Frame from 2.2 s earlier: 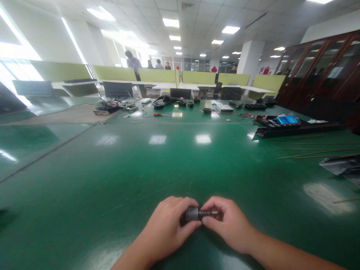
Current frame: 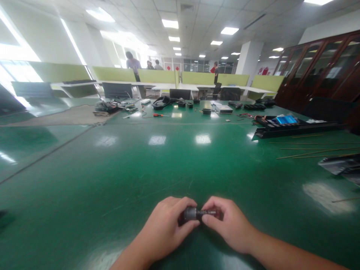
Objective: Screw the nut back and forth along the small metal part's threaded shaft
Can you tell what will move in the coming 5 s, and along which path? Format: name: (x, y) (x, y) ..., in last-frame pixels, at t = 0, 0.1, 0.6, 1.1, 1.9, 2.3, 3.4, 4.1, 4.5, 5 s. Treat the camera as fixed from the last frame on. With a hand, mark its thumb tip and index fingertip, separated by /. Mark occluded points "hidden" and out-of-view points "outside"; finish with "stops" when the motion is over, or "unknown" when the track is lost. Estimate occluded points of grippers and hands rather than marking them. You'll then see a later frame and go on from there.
small metal part with threaded shaft: (194, 214) (194, 214) (194, 213) (193, 211) (192, 211) (192, 210) (191, 208) stops
left hand: (195, 222)/(197, 210) (195, 222)/(197, 211) (195, 222)/(197, 210) (193, 219)/(196, 209) (193, 219)/(195, 208) (193, 219)/(195, 207) (192, 216)/(194, 205) stops
right hand: (203, 218)/(203, 217) (203, 218)/(203, 218) (203, 218)/(203, 217) (204, 218)/(202, 216) (203, 216)/(204, 214) (204, 215)/(204, 212) stops

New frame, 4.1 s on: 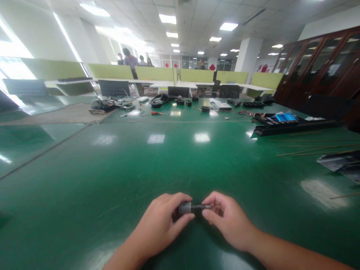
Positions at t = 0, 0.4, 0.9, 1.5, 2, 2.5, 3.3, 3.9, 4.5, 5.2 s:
small metal part with threaded shaft: (188, 207) (188, 207) (188, 207) (187, 206) (187, 206) (186, 206) (186, 206) (186, 206) (185, 206) (169, 183)
left hand: (190, 216)/(191, 204) (190, 216)/(191, 204) (189, 215)/(191, 203) (189, 215)/(190, 204) (189, 214)/(191, 203) (189, 214)/(191, 203) (188, 213)/(190, 201) (188, 214)/(190, 202) (187, 214)/(189, 202) (163, 179)/(170, 176)
right hand: (203, 213)/(203, 210) (202, 213)/(203, 209) (203, 211)/(204, 209) (204, 209)/(205, 211) (205, 210)/(206, 211) (205, 209)/(207, 210) (205, 208)/(207, 210) (205, 208)/(208, 210) (205, 208)/(208, 210) (207, 200)/(208, 213)

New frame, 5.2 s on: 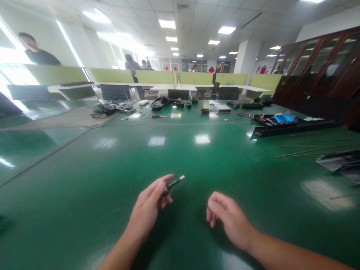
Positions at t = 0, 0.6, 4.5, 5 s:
small metal part with threaded shaft: (170, 185) (132, 179) hidden hidden
left hand: (164, 181)/(171, 178) (146, 179)/(140, 174) unknown
right hand: (207, 201)/(209, 214) (210, 197)/(210, 219) (209, 189)/(204, 213) (207, 193)/(203, 216)

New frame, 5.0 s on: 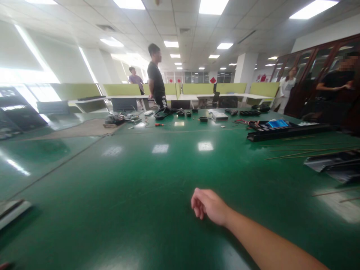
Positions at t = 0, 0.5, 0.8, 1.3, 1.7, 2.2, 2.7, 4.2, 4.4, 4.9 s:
small metal part with threaded shaft: hidden (111, 184) (180, 188) (182, 204) (186, 207) stops
right hand: (195, 188)/(192, 208) (196, 186)/(194, 203) (196, 196)/(195, 191) (198, 213)/(192, 200) (195, 215)/(191, 206) (194, 212)/(190, 206) (190, 211)/(190, 210) (193, 209)/(193, 212) stops

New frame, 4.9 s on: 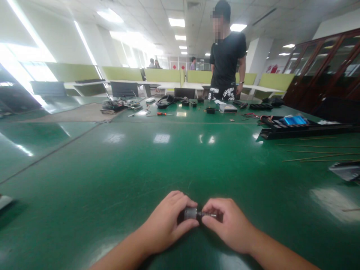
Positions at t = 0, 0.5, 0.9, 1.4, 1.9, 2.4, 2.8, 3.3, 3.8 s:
small metal part with threaded shaft: (194, 214) (193, 213) (193, 211) (192, 211) (192, 210) (190, 208) (190, 208) (188, 207) (187, 207)
left hand: (197, 223)/(196, 212) (196, 222)/(195, 210) (196, 221)/(195, 208) (195, 219)/(195, 207) (194, 218)/(194, 206) (191, 216)/(193, 205) (191, 215)/(192, 204) (190, 215)/(191, 204) (188, 213)/(190, 203)
right hand: (203, 219)/(204, 222) (202, 219)/(204, 221) (203, 218)/(204, 221) (204, 218)/(205, 220) (204, 216)/(206, 218) stops

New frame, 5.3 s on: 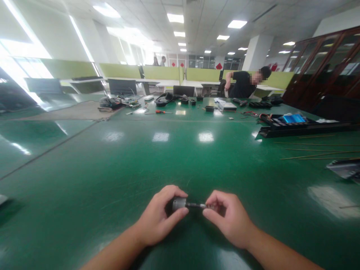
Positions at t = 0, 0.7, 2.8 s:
small metal nut: (207, 206) (208, 203) (195, 217)
right hand: (204, 212)/(208, 213) (204, 208)/(209, 212) (191, 227)/(193, 218)

